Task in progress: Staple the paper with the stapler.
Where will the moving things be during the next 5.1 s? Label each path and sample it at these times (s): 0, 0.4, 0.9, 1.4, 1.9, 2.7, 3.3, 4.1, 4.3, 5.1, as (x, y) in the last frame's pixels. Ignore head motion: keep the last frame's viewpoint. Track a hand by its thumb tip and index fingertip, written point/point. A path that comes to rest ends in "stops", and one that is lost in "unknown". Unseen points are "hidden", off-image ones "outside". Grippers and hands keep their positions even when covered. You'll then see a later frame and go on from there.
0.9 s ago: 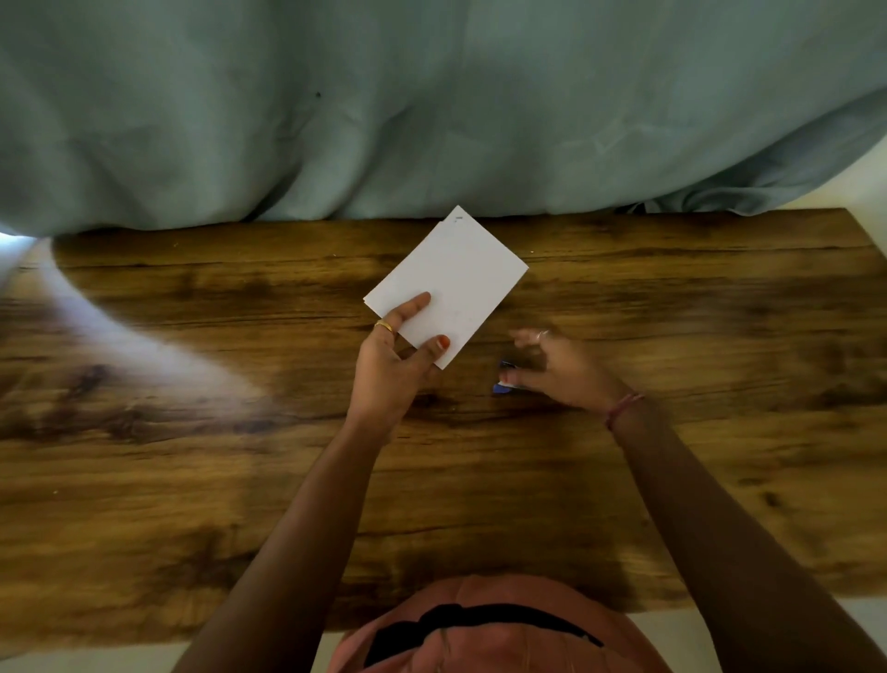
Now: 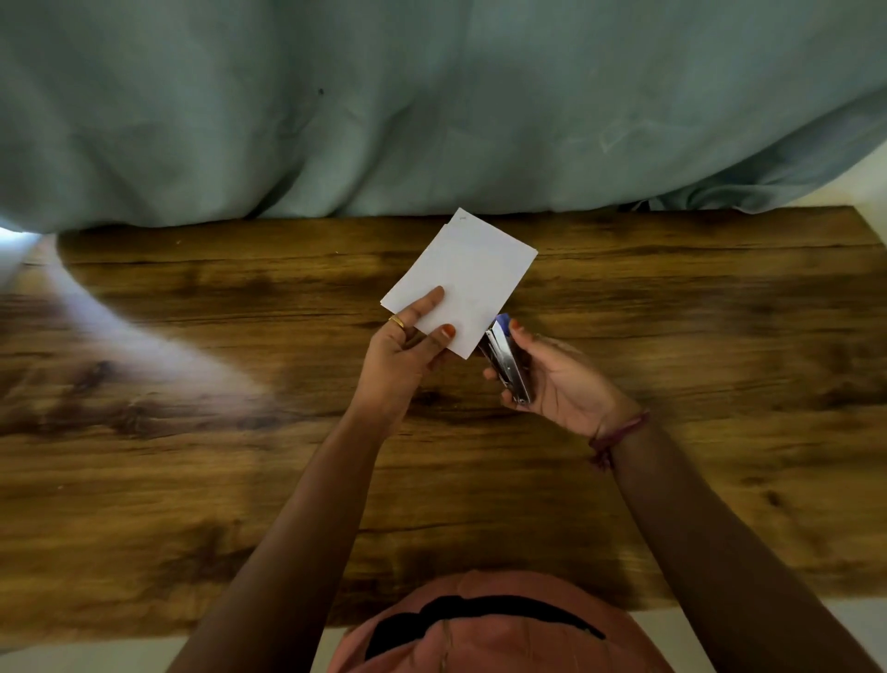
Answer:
small stack of white paper: (460, 282) (474, 283) (469, 291) (469, 285) (469, 285) (467, 275) (469, 282) (474, 279) (467, 280) (431, 294)
blue and silver stapler: (507, 359) (510, 358) (506, 366) (506, 360) (517, 345) (514, 340) (533, 334) (536, 336) (535, 335) (544, 348)
left hand: (448, 331)/(441, 291) (459, 334)/(456, 291) (481, 334)/(455, 295) (464, 326)/(457, 292) (457, 333)/(452, 292) (455, 325)/(452, 278) (453, 333)/(452, 286) (454, 332)/(453, 284) (449, 331)/(446, 285) (420, 345)/(413, 305)
right hand: (510, 332)/(486, 339) (496, 329)/(481, 339) (484, 340)/(474, 336) (486, 334)/(474, 335) (506, 317)/(490, 324) (500, 312)/(488, 314) (522, 304)/(506, 313) (519, 304)/(505, 308) (529, 306)/(510, 303) (529, 347)/(548, 327)

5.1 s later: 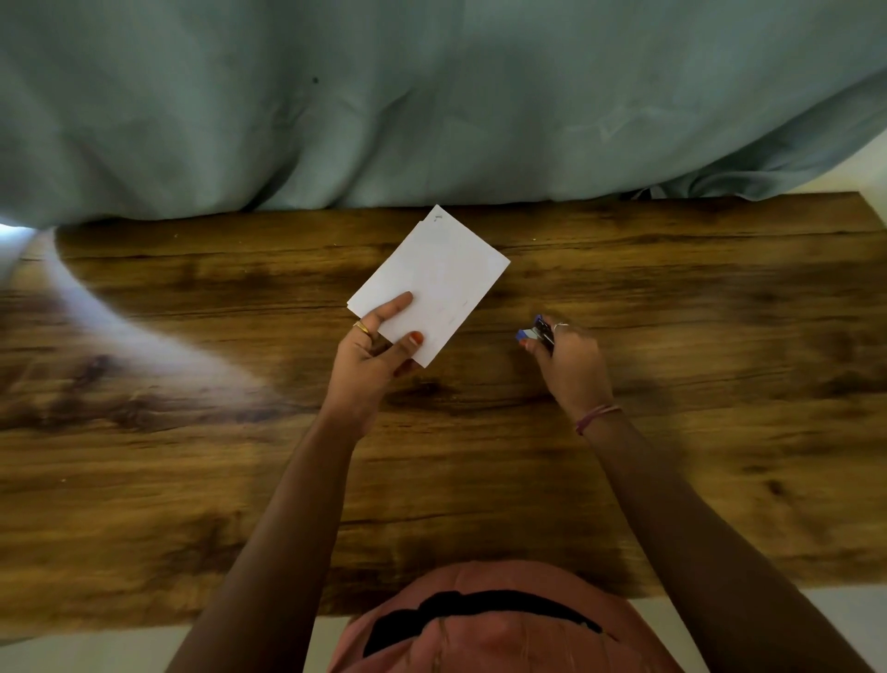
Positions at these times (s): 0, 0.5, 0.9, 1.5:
small stack of white paper: (428, 284) (410, 285) (375, 312) (353, 363)
left hand: (418, 336)/(410, 296) (404, 336)/(393, 298) (386, 362)/(356, 329) (314, 398)/(294, 382)
right hand: (528, 338)/(548, 317) (523, 345)/(543, 316) (456, 356)/(461, 339) (392, 374)/(396, 360)

